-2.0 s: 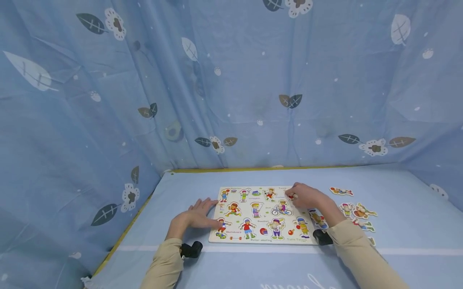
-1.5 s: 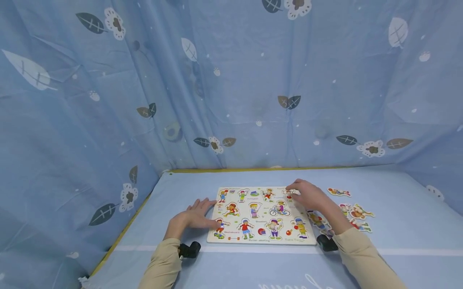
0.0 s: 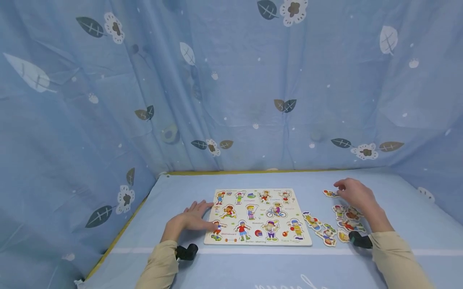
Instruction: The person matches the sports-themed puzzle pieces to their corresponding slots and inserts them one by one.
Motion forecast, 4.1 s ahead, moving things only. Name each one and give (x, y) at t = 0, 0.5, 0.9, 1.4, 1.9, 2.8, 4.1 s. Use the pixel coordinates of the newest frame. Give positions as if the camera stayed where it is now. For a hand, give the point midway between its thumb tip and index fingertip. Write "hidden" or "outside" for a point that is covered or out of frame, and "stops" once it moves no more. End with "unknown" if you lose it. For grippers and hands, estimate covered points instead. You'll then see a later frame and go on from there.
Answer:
right hand: (335, 190) (336, 195) (336, 199) (337, 200) (337, 199) (334, 197) (321, 193)

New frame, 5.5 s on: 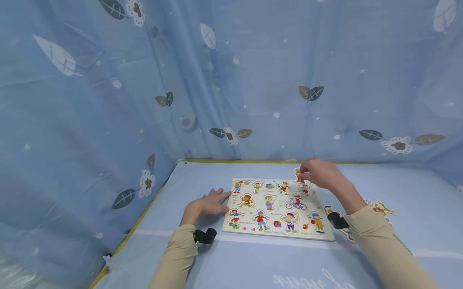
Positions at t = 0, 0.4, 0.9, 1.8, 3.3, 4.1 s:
basketball player puzzle piece: (300, 175) (274, 170) (255, 170) (238, 187) stops
right hand: (297, 179) (273, 172) (255, 173) (241, 192) (242, 188) (263, 193)

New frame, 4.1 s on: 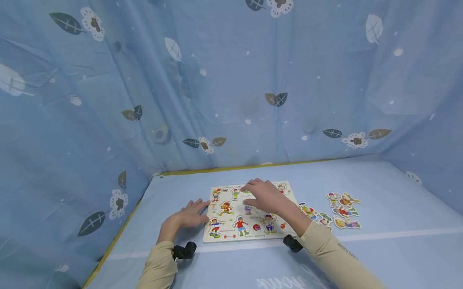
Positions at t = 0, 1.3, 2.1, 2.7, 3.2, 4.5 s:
green-shirted child puzzle piece: (333, 199) (333, 199) (333, 199) (333, 199) (333, 199) (303, 187)
right hand: (240, 198) (321, 182) (331, 200) (332, 201) (332, 201) (301, 188)

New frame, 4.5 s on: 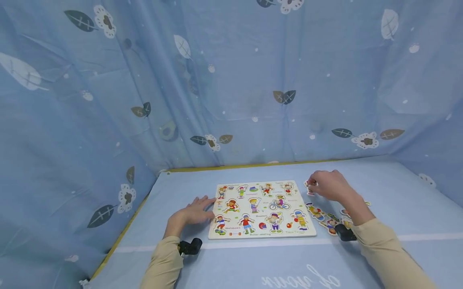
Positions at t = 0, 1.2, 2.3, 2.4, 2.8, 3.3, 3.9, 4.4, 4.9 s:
green-shirted child puzzle piece: (310, 187) (253, 179) (241, 192) stops
right hand: (308, 188) (251, 180) (241, 193) (240, 194) (240, 196) (238, 198) (240, 194) (257, 198) (295, 192)

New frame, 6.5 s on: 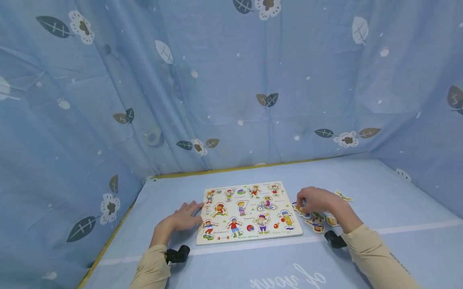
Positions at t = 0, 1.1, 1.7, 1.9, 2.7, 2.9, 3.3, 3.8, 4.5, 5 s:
blue-haired table tennis player puzzle piece: (302, 210) (300, 203) (295, 203) (294, 205) (288, 217) stops
right hand: (300, 211) (295, 203) (291, 203) (289, 205) (284, 215) (284, 218) (284, 219) (284, 214) (319, 191) (334, 191)

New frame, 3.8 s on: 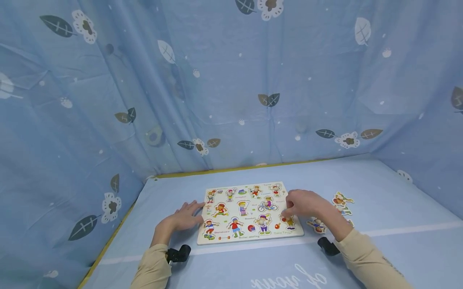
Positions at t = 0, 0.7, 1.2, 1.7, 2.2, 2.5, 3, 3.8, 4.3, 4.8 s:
running child puzzle piece: (341, 200) (341, 200) (341, 200) (341, 200) (341, 200) (341, 199) (339, 196) (334, 193) (327, 191) (300, 195)
right hand: (285, 215) (320, 192) (335, 192) (339, 200) (340, 200) (340, 199) (339, 196) (333, 194) (325, 194) (296, 195)

